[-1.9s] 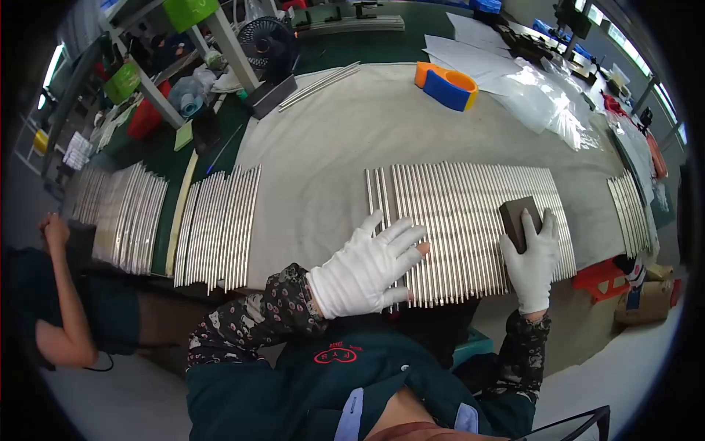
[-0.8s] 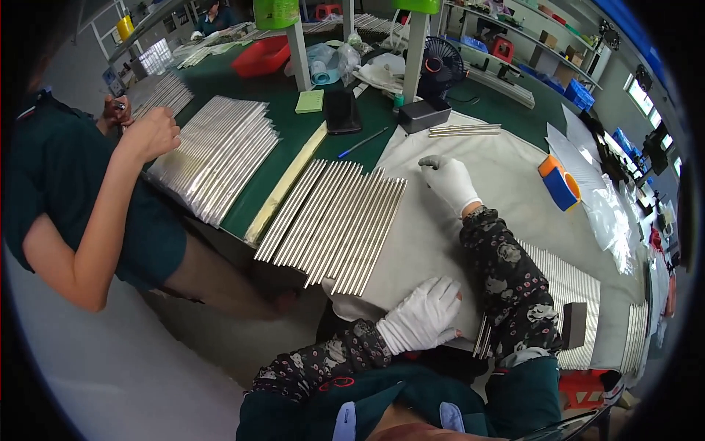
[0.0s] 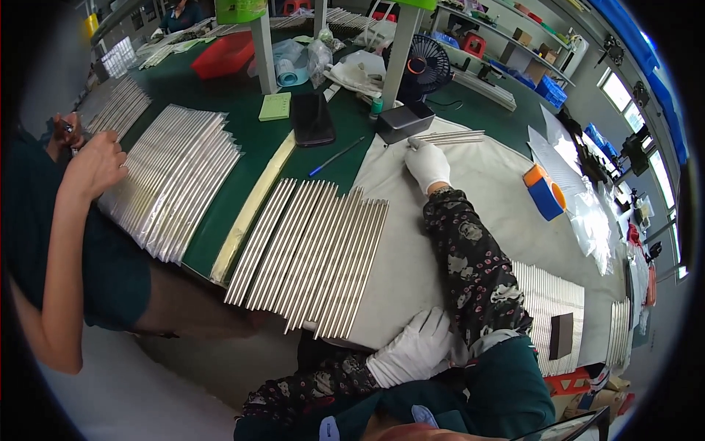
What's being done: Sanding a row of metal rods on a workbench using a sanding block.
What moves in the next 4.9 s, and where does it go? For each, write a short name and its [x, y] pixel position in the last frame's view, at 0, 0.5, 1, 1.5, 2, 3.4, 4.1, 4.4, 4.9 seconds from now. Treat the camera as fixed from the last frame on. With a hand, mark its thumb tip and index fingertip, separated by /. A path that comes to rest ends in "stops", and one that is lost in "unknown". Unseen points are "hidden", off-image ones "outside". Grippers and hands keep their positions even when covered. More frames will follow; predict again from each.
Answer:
left hand: [448, 361]/[440, 335] [452, 356]/[442, 322] [450, 351]/[441, 317] [445, 350]/[439, 316] [447, 351]/[440, 316] [434, 340]/[442, 305] [435, 344]/[443, 308] stops
right hand: [412, 148]/[409, 142] [419, 214]/[417, 200] [434, 242]/[432, 225] [430, 243]/[428, 224] [434, 243]/[431, 227] [478, 321]/[494, 290] unknown

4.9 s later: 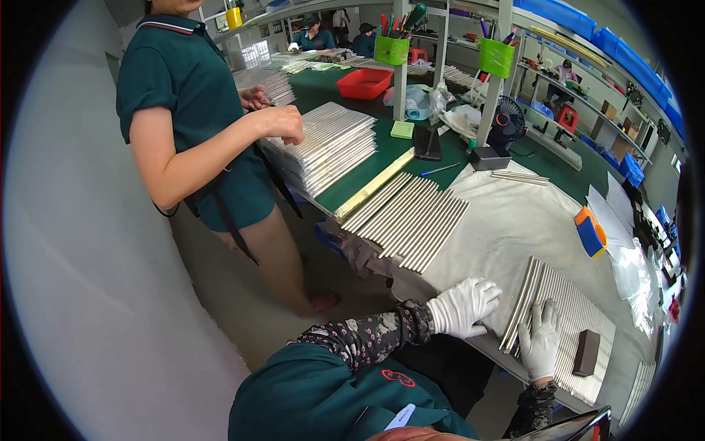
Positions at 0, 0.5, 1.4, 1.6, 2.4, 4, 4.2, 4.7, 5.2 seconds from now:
dark brown sanding block: [586, 353] [586, 353] [586, 353] [586, 353] [586, 353] [586, 353] [586, 353] [581, 350] [572, 357]
row of shiny metal rods: [562, 326] [562, 326] [548, 346] [549, 343] [549, 347] [541, 346] [544, 345] [536, 351] hidden
left hand: [481, 333]/[496, 299] [481, 340]/[496, 307] [520, 322]/[540, 286] [537, 293]/[550, 269] [543, 288]/[560, 273] [547, 290]/[563, 287] unknown

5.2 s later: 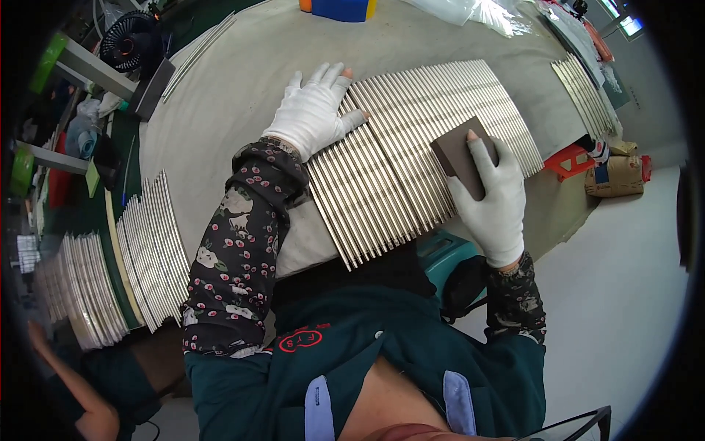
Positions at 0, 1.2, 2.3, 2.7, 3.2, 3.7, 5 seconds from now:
dark brown sanding block: [465, 157] [457, 213] [423, 188] [456, 247] [471, 229] [493, 215] [496, 209]
right hand: [452, 182]/[470, 138] [442, 245]/[456, 200] [416, 219]/[422, 177] [444, 273]/[458, 233] [460, 244]/[484, 210] [478, 230]/[501, 202] [488, 221]/[515, 197]

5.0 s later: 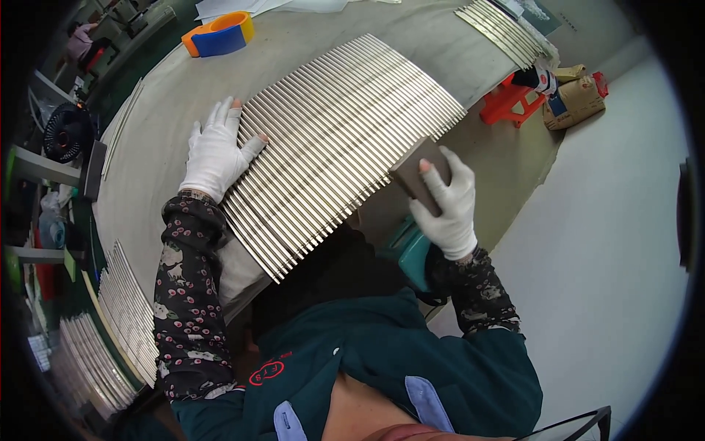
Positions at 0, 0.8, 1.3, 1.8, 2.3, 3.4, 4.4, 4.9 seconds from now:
dark brown sanding block: [424, 174] [446, 156] [476, 141] [463, 151] [385, 206] [375, 191] [375, 212] [323, 228]
left hand: [266, 137]/[235, 101] [259, 142]/[230, 105] [263, 139]/[233, 102] [264, 137]/[234, 101] [265, 136]/[235, 101] [268, 127]/[238, 98] [256, 166]/[228, 123] [261, 164]/[230, 123]
right hand: [427, 189]/[441, 155] [431, 189]/[439, 156] [454, 165]/[466, 137] [448, 177]/[459, 143] [406, 204]/[406, 165] [356, 232]/[351, 191] [373, 240]/[370, 197] [326, 252]/[311, 212]

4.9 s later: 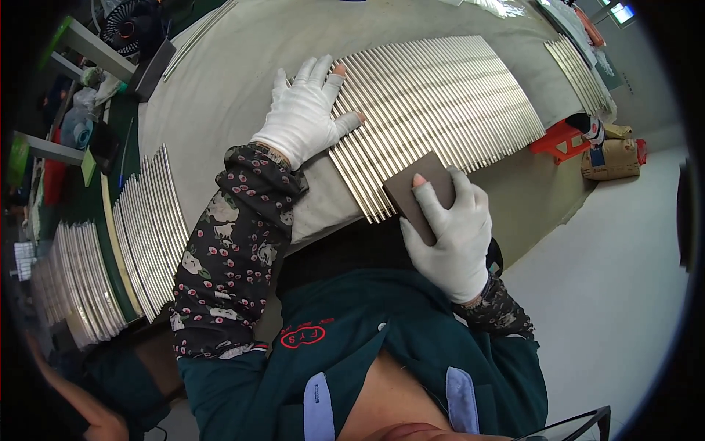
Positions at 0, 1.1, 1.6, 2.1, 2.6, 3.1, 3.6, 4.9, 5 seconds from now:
dark brown sanding block: [420, 193] [407, 179] [436, 213] [401, 208] [427, 222] [395, 211] [420, 218] [392, 219] [376, 185]
right hand: [410, 218]/[418, 173] [405, 214]/[408, 170] [425, 245]/[431, 202] [391, 237]/[391, 192] [419, 255]/[420, 213] [388, 235]/[388, 192] [414, 255]/[414, 209] [394, 246]/[392, 201] [376, 218]/[373, 172]

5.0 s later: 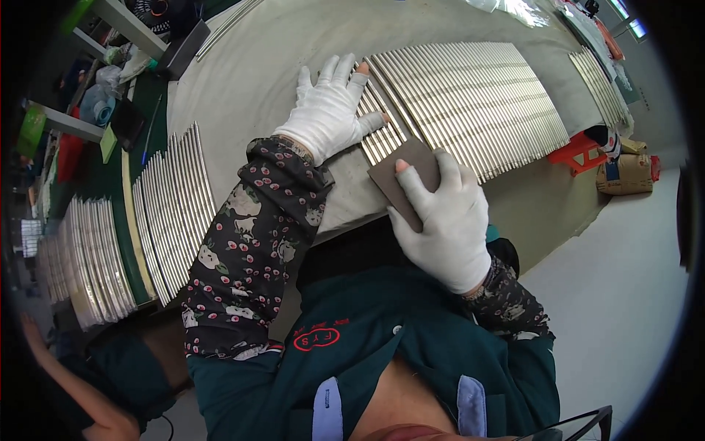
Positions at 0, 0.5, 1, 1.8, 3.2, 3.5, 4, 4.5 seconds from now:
dark brown sanding block: [404, 180] [417, 207] [416, 204] [435, 223] [397, 186] [413, 216] [448, 220] [397, 172]
right hand: [401, 213]/[402, 166] [416, 241]/[413, 194] [410, 230]/[411, 184] [431, 256]/[432, 211] [403, 225]/[398, 177] [412, 247]/[407, 202] [440, 252]/[445, 208] [394, 202]/[398, 158]

